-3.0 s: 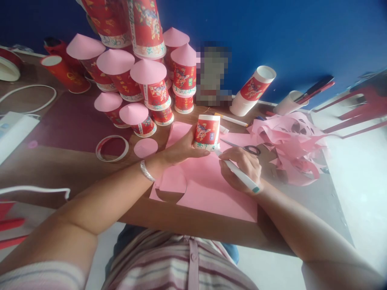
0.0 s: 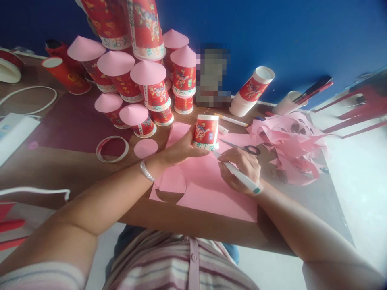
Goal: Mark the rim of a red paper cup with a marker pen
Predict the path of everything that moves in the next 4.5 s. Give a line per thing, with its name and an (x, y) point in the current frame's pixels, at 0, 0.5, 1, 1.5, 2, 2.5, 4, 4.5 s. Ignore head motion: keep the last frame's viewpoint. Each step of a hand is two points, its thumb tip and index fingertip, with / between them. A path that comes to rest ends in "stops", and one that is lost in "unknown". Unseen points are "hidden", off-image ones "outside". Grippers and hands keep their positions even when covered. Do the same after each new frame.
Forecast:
white marker pen with green end: (240, 175) (242, 175) (242, 172) (240, 171) (244, 168) (243, 171) (240, 175) (240, 175)
left hand: (212, 154)/(213, 131) (211, 154)/(214, 132) (214, 156)/(218, 132) (212, 155)/(217, 130) (213, 148)/(218, 123) (213, 155)/(218, 132) (214, 158)/(216, 138) (214, 147)/(214, 138)
right hand: (222, 159)/(217, 163) (222, 157)/(219, 161) (222, 156)/(218, 157) (222, 155)/(218, 157) (222, 154)/(221, 153) (222, 157)/(219, 156) (218, 161)/(215, 161) (218, 162)/(215, 163)

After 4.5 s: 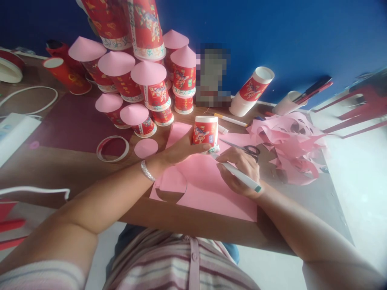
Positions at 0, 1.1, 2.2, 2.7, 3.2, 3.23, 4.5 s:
white marker pen with green end: (240, 175) (238, 174) (234, 174) (236, 177) (235, 177) (235, 177) (227, 176)
left hand: (214, 147)/(214, 138) (210, 138)/(212, 132) (210, 139)/(212, 133) (210, 138)/(213, 133) (210, 139)/(214, 135) (210, 138)/(214, 135) (213, 141)/(213, 137)
right hand: (218, 162)/(215, 163) (221, 159)/(216, 162) (219, 159)/(214, 162) (220, 160)/(212, 162) (218, 161)/(212, 162) (218, 161)/(212, 162) (213, 162)/(207, 164)

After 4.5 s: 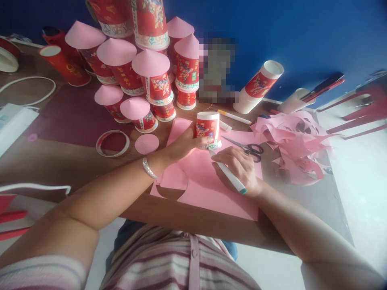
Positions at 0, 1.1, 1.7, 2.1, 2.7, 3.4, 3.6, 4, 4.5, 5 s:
white marker pen with green end: (230, 175) (233, 175) (233, 176) (230, 176) (243, 171) (238, 176) (239, 176) (238, 176) (234, 178) (232, 177)
left hand: (217, 138)/(217, 134) (218, 138)/(218, 133) (218, 139)/(216, 131) (217, 140)/(217, 133) (213, 133)/(214, 129) (214, 130)/(212, 127) (213, 130)/(213, 124) (214, 132)/(213, 126) stops
right hand: (216, 160)/(210, 161) (217, 160)/(210, 162) (217, 160)/(211, 162) (217, 160)/(210, 162) (223, 156)/(219, 155) (219, 162)/(214, 162) (219, 161)/(216, 161) (220, 161)/(216, 163) (219, 161)/(215, 163) (218, 160)/(212, 163)

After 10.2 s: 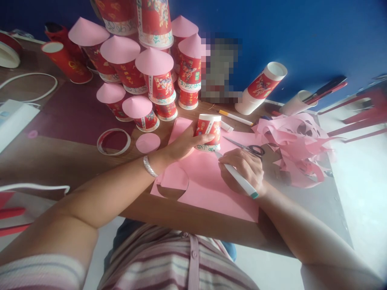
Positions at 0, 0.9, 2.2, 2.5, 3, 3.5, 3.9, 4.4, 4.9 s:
white marker pen with green end: (239, 178) (237, 178) (235, 182) (232, 180) (232, 179) (231, 178) (233, 180) (237, 181) (231, 182)
right hand: (222, 160)/(217, 164) (221, 161)/(216, 164) (219, 163)/(215, 169) (218, 163)/(213, 167) (217, 161)/(212, 165) (217, 162)/(209, 164) (218, 163)/(212, 167) (220, 163)/(214, 164) (217, 165)/(211, 167)

